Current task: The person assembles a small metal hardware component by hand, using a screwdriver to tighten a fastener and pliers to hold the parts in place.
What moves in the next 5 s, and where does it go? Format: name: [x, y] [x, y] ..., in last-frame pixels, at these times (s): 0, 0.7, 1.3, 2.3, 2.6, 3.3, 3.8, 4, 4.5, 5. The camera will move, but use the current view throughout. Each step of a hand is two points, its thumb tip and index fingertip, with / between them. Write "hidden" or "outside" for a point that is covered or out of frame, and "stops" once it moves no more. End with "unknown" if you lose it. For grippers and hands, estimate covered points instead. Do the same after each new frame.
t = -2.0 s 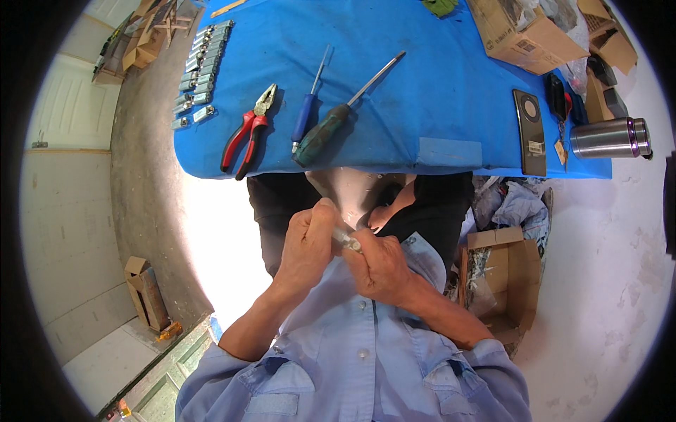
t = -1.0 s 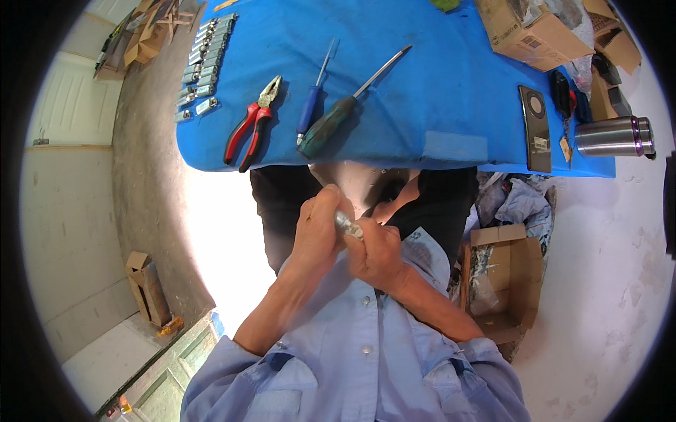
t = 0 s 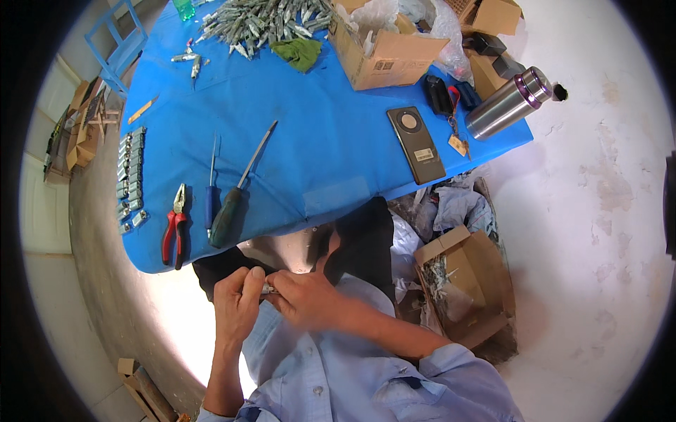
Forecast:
small two-pronged metal cylinder: [265, 289] [274, 287] [277, 278] [238, 298] [241, 294] [257, 292] [263, 297] [264, 297] [261, 297] [260, 303]
small silvery scrap piece: [272, 290] [279, 284] [285, 279] [251, 300] [252, 297] [265, 294] [273, 302] [274, 300] hidden hidden
left hand: [257, 270]/[257, 292] [250, 264]/[270, 286] [244, 259]/[273, 280] [218, 267]/[234, 293] [218, 268]/[236, 292] [233, 258]/[257, 292] [244, 264]/[262, 296] [245, 264]/[260, 298] [241, 272]/[252, 295] [246, 277]/[252, 294]
right hand: [272, 297]/[274, 287] [272, 293]/[275, 283] [275, 286]/[279, 274] [243, 304]/[252, 296] [246, 304]/[250, 295] [268, 288]/[270, 297] [271, 289]/[281, 303] [274, 290]/[281, 302] [267, 287]/[278, 304] [264, 293]/[266, 316]

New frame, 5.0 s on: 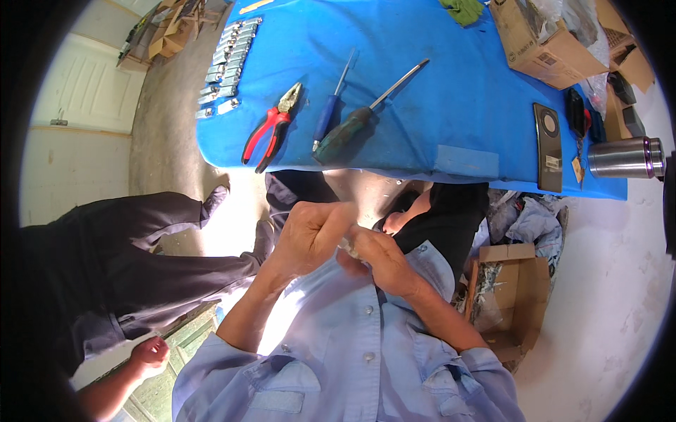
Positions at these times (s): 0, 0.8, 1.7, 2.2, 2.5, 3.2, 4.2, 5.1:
small two-pronged metal cylinder: [345, 243] [335, 239] [350, 237] [332, 227] [342, 219] [351, 220] [328, 204] [389, 193]
small silvery scrap piece: hidden hidden [370, 244] [350, 233] [363, 224] [380, 217] [478, 228] hidden
left hand: [345, 209]/[340, 229] [331, 197]/[334, 229] [340, 201]/[350, 235] [321, 192]/[336, 222] [328, 184]/[343, 218] [337, 185]/[347, 218] [309, 175]/[323, 196] [370, 179]/[386, 185]
right hand: [356, 234]/[344, 258] [336, 260]/[338, 258] [360, 251]/[357, 251] [347, 245]/[340, 240] [360, 234]/[355, 222] [371, 218]/[366, 222] [488, 210]/[476, 210] [439, 231]/[438, 214]

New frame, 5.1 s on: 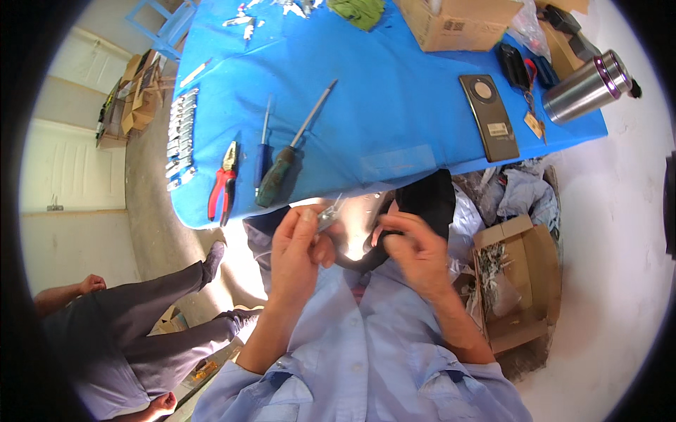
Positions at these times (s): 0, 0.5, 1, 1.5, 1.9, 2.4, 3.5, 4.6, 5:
small two-pronged metal cylinder: [326, 217] [349, 200] [354, 192] [354, 182] [346, 180] [343, 180] [343, 177] [344, 178] [352, 177]
blue-handled thin screwdriver: [263, 148] [263, 148] [266, 148] [274, 225] [296, 238] [297, 239] [310, 234] [302, 225] [304, 230]
left hand: [304, 210]/[323, 211] [284, 218]/[281, 207] [268, 156]/[257, 163] [276, 242]/[273, 212] [300, 259]/[299, 232] [303, 256]/[301, 230] [317, 248]/[314, 223] [307, 244]/[300, 220] [310, 250]/[305, 228]
right hand: [393, 238]/[389, 221] [354, 192]/[339, 186] [362, 176]/[340, 174] [361, 169]/[341, 165] [352, 168]/[335, 162] [347, 167]/[332, 163] [344, 165]/[333, 162] [351, 165]/[339, 159] [360, 167]/[347, 154]

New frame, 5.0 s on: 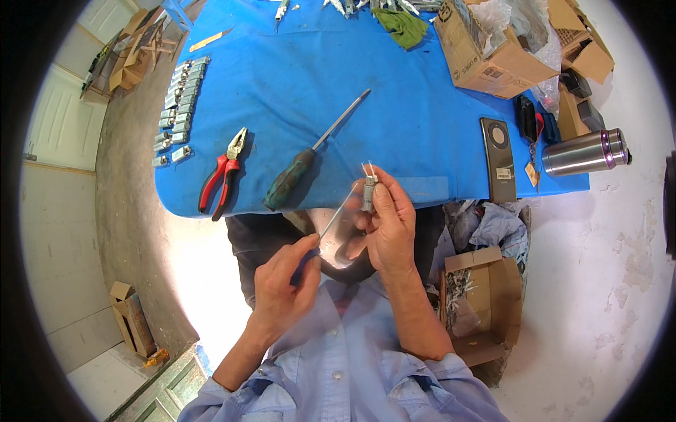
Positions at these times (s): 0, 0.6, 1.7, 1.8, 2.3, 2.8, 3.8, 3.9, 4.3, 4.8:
small two-pronged metal cylinder: [369, 193] [368, 197] [336, 234] [338, 234] [345, 234] [352, 222] [413, 138] [412, 130] [426, 128] [397, 131]
blue-handled thin screwdriver: [317, 242] [319, 247] [304, 205] [303, 205] [293, 199] [257, 212] [207, 139] [181, 154] [160, 176] [160, 176]
left hand: [313, 261]/[315, 238] [313, 264]/[317, 240] [326, 215]/[320, 200] [324, 214]/[322, 201] [308, 199]/[312, 191] [263, 223]/[258, 200] [227, 149]/[221, 129] [218, 170]/[203, 149] [226, 232]/[215, 212] [190, 312]/[186, 297]
right hand: [381, 185]/[367, 169] [376, 191]/[364, 174] [342, 235]/[322, 227] [345, 231]/[323, 226] [357, 217]/[323, 224] [361, 207]/[330, 211] [407, 141]/[407, 129] [408, 136]/[411, 123] [415, 124]/[426, 114] [388, 128]/[396, 120]

